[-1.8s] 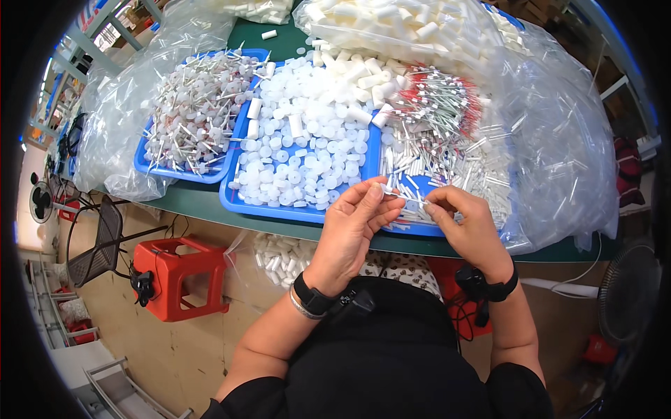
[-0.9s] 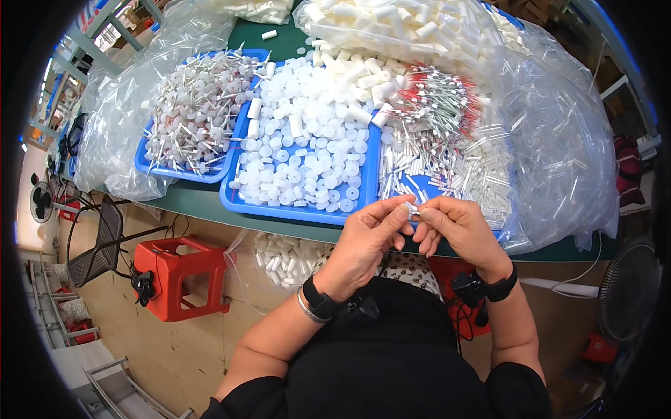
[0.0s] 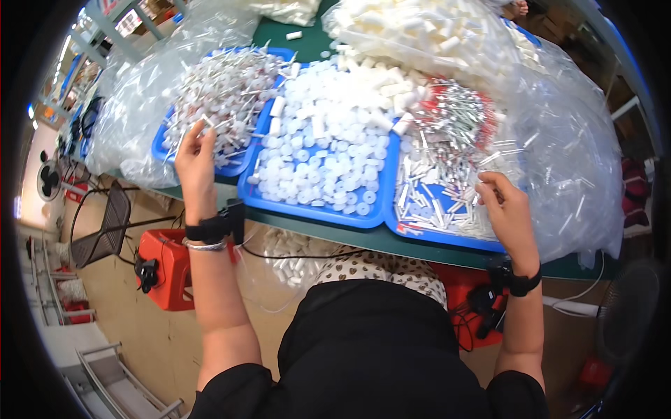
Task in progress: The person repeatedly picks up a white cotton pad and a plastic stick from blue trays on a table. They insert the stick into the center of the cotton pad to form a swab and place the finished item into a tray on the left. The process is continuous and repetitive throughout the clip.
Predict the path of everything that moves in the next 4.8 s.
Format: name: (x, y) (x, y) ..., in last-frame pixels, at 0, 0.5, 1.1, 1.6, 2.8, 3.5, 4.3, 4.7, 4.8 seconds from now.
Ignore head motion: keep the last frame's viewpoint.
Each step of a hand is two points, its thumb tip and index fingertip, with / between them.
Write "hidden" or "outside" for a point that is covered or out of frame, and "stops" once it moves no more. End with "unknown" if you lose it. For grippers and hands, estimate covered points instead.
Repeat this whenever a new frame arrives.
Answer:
translucent round pad: hidden hidden hidden hidden (410, 207) (427, 217) (391, 191) stops
red-tipped pin with white head: hidden hidden hidden (469, 188) (432, 225) (432, 219) (403, 196) stops
left hand: (214, 131)/(207, 121) (252, 142)/(233, 118) (368, 189)/(369, 176) (364, 180)/(366, 175) (398, 196)/(415, 196) (418, 212)/(430, 210) (381, 185)/(392, 183) stops
right hand: (481, 189)/(481, 181) (460, 192)/(464, 192) (470, 198)/(470, 196) (474, 193)/(468, 194) (442, 232)/(445, 228) (437, 228)/(439, 222) (429, 217)/(432, 218) (431, 214)/(433, 213) (433, 213)/(435, 211)

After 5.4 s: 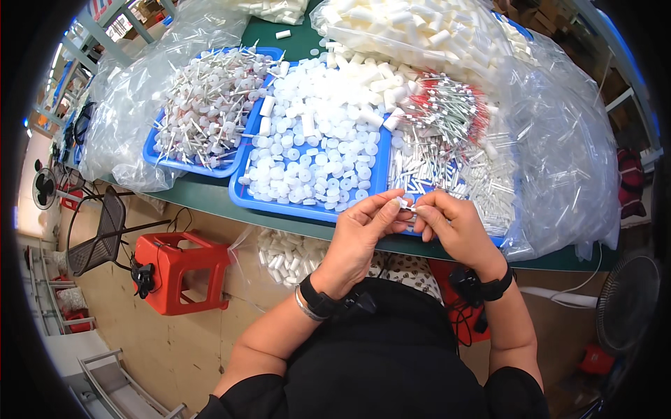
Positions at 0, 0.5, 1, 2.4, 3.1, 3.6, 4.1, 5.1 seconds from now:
translucent round pad: hidden hidden hidden (403, 206) (403, 204) (417, 213) (418, 213) (407, 199)
red-tipped pin with white head: hidden hidden hidden (426, 222) (427, 214) (424, 214) (423, 214) (419, 205)
left hand: (394, 203)/(401, 194) (280, 130)/(277, 116) (217, 123)/(191, 108) (391, 197)/(407, 195) (398, 202)/(407, 196) (406, 208)/(418, 204) (407, 207)/(419, 204) (397, 193)/(410, 189)
right hand: (422, 211)/(418, 210) (437, 202)/(431, 189) (468, 192)/(468, 184) (441, 226)/(447, 224) (444, 220)/(446, 218) (432, 224)/(436, 219) (430, 221)/(433, 220) (455, 218)/(452, 208)

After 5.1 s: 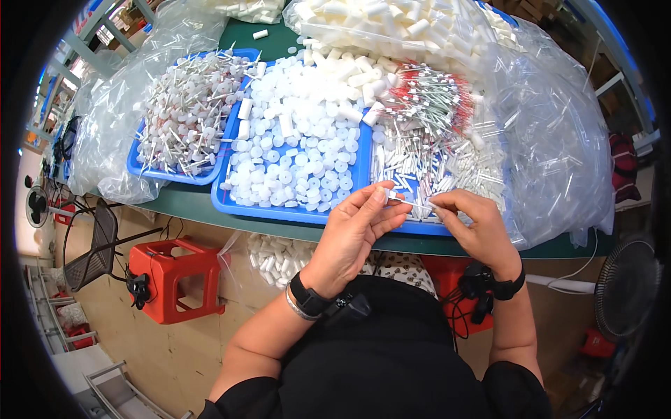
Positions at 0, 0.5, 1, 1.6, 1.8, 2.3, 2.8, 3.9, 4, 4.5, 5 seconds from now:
translucent round pad: hidden hidden hidden hidden hidden hidden (367, 183) (393, 196) (397, 198) (401, 201) (407, 204)
red-tipped pin with white head: hidden hidden hidden hidden hidden hidden (434, 187) (413, 209) stops
left hand: (379, 190)/(393, 185) (386, 196)/(398, 188) (309, 154)/(317, 140) (328, 184)/(328, 164) (337, 195)/(341, 175) (331, 182)/(333, 171) (364, 181)/(369, 176) (379, 190)/(398, 189) (383, 193)/(399, 190) (394, 198)/(405, 192) (397, 203)/(412, 199)
right hand: (442, 212)/(438, 201) (432, 214)/(430, 207) (433, 198)/(424, 190) (453, 189)/(442, 182) (443, 191)/(437, 186) (440, 197)/(437, 191) (442, 190)/(448, 184) (427, 216)/(424, 206) stops

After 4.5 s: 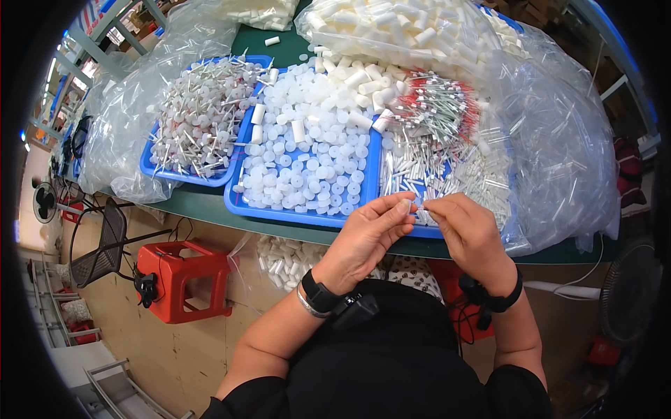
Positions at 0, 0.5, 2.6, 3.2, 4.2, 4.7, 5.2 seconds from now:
translucent round pad: hidden hidden hidden hidden hidden (342, 163) (387, 207)
red-tipped pin with white head: hidden hidden hidden hidden hidden (442, 197) (414, 214)
left hand: (402, 202)/(413, 197) (405, 207)/(419, 204) (401, 205)/(411, 196) (334, 163)/(340, 151) (330, 181)/(334, 169) (341, 172)/(343, 165) (378, 196)/(395, 197)
right hand: (440, 220)/(432, 207) (437, 221)/(433, 210) (439, 217)/(436, 212) (439, 208)/(433, 192) (454, 201)/(450, 199) (448, 203)/(448, 196) (432, 220)/(433, 217)

